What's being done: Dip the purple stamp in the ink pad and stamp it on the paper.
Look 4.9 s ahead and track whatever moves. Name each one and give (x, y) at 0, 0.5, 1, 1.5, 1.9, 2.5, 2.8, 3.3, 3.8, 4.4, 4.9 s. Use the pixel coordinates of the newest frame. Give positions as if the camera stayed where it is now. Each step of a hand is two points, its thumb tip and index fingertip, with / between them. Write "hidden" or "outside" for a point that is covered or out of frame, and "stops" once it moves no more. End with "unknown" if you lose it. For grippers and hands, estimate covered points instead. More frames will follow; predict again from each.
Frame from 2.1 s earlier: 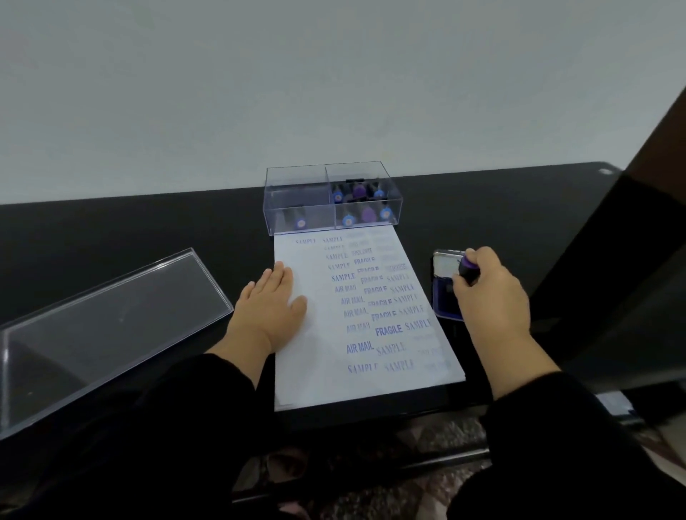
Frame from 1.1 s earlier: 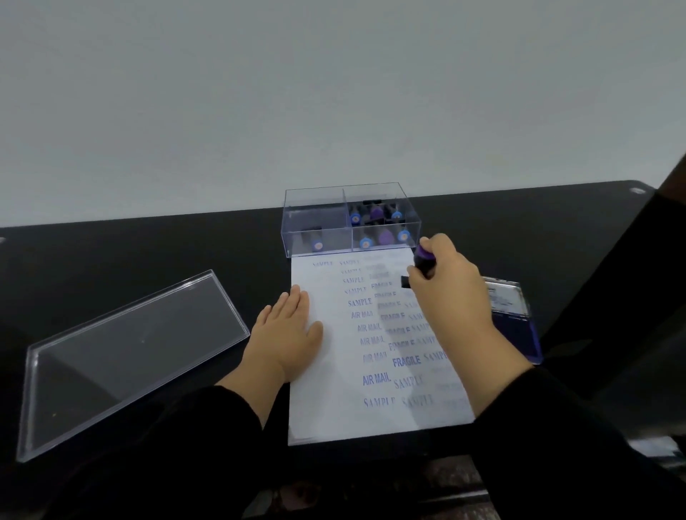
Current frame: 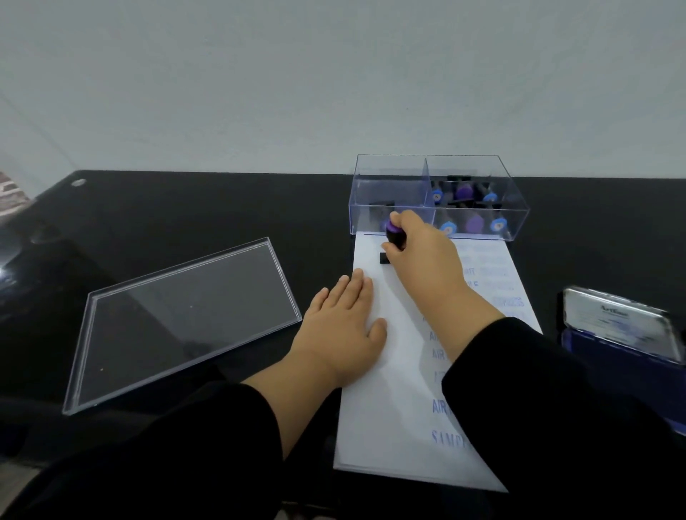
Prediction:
purple-capped rubber stamp: (397, 237) (397, 237) (425, 227) (441, 226) (438, 227) (499, 264) (583, 296) (628, 329) (618, 330) (616, 311) (480, 257)
right hand: (386, 238)/(391, 218) (388, 238)/(391, 217) (410, 228)/(418, 210) (425, 228)/(435, 211) (422, 229)/(432, 212) (474, 266)/(487, 243) (557, 298)/(571, 280) (613, 329)/(623, 312) (610, 327)/(617, 315) (603, 311)/(614, 298) (464, 258)/(471, 239)

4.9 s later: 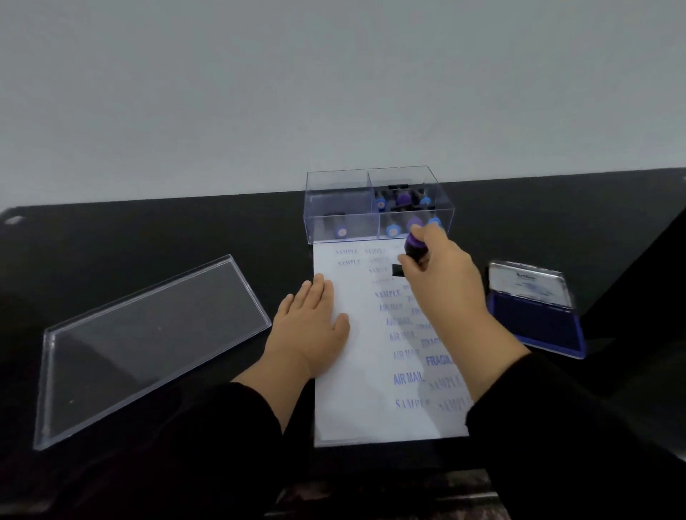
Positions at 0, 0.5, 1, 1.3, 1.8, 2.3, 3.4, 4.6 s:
purple-capped rubber stamp: (415, 250) (352, 245) (350, 253) (350, 252) (382, 235) (396, 235) (393, 238) (534, 288)
right hand: (403, 252)/(407, 236) (344, 249)/(345, 231) (342, 254)/(343, 235) (341, 254)/(343, 235) (366, 239)/(374, 222) (381, 237)/(391, 224) (378, 243)/(385, 227) (519, 290)/(526, 276)

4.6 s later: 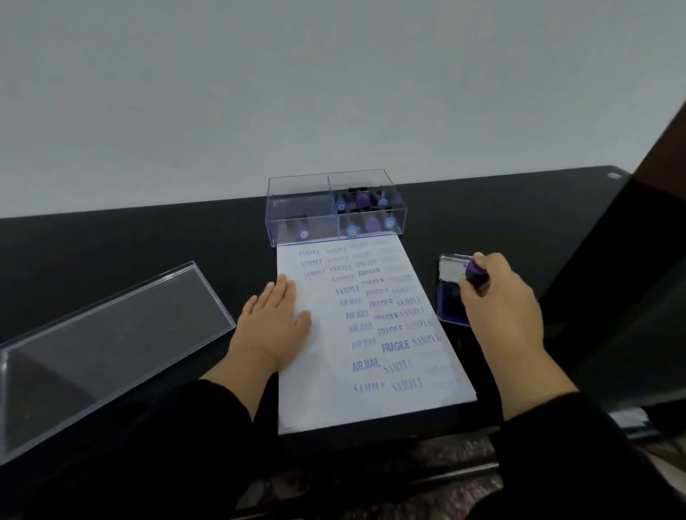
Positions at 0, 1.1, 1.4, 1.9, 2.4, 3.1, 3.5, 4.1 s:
purple-capped rubber stamp: (476, 276) (439, 270) (378, 258) (321, 255) (315, 264) (314, 264) (356, 242) (357, 244)
right hand: (463, 279)/(469, 266) (427, 273)/(434, 264) (365, 259)/(368, 246) (311, 258)/(314, 236) (306, 266)/(306, 251) (306, 266)/(307, 249) (342, 245)/(349, 227) (344, 246)/(351, 228)

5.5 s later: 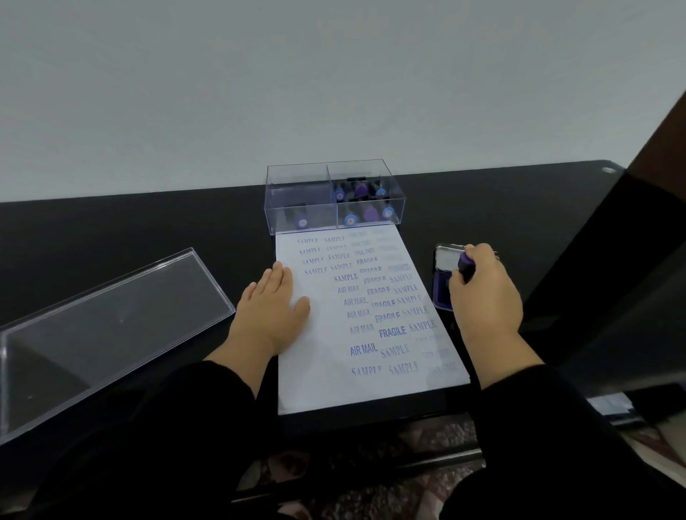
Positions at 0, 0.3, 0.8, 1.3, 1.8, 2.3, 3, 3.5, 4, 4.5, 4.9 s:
purple-capped rubber stamp: (466, 268) (466, 268) (469, 262) (394, 245) (329, 249) (315, 262) (317, 263) (317, 263) (353, 235) stops
right hand: (461, 269)/(464, 260) (461, 268)/(465, 258) (463, 261)/(468, 251) (382, 247)/(387, 240) (318, 251)/(321, 235) (307, 264)/(307, 250) (308, 265)/(308, 252) (309, 265)/(308, 252) (338, 237)/(347, 223) (334, 241)/(342, 226) (338, 238)/(351, 217)

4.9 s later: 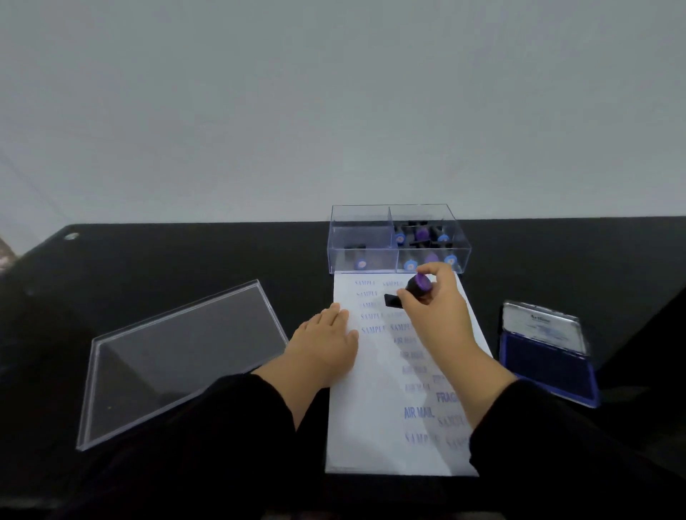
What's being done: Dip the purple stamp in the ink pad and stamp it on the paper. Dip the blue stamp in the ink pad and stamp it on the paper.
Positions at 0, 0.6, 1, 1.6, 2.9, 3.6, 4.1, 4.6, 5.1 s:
purple-capped rubber stamp: (417, 287) (399, 201) (382, 200) (373, 215) (374, 233) stops
blue-capped rubber stamp: (360, 259) (360, 259) (360, 259) (360, 259) (360, 259) (366, 249) (411, 224) (522, 289) (550, 339)
left hand: (352, 326)/(344, 303) (351, 226)/(344, 204) (351, 226)/(345, 216) (351, 230)/(344, 213) (340, 234)/(339, 213) (336, 233)/(334, 213) (337, 278)/(328, 253) (342, 363)/(333, 326) (342, 363)/(334, 326)
right hand: (399, 286)/(415, 267) (396, 208)/(399, 191) (379, 197)/(378, 187) (364, 227)/(366, 216) (373, 251)/(349, 239) (366, 254)/(349, 251) (399, 234)/(398, 230) (503, 291)/(518, 281) (542, 337)/(548, 336)

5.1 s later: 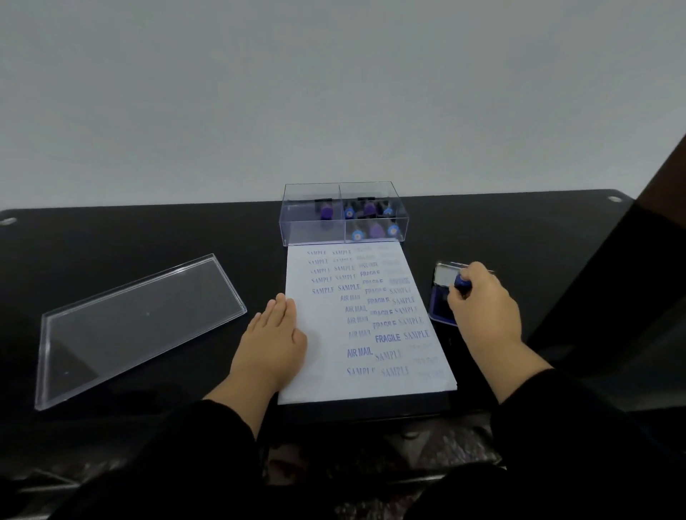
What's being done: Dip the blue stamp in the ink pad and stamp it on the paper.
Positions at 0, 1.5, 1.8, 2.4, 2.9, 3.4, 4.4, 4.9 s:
blue-capped rubber stamp: (463, 285) (369, 273) (334, 272) (325, 282) (341, 266) (369, 268) (366, 270) (391, 266)
right hand: (458, 285)/(462, 283) (361, 275)/(362, 266) (327, 276)/(329, 269) (317, 284)/(318, 274) (328, 270)/(332, 258) (356, 269)/(366, 255) (353, 273)/(362, 255) (378, 269)/(387, 254)

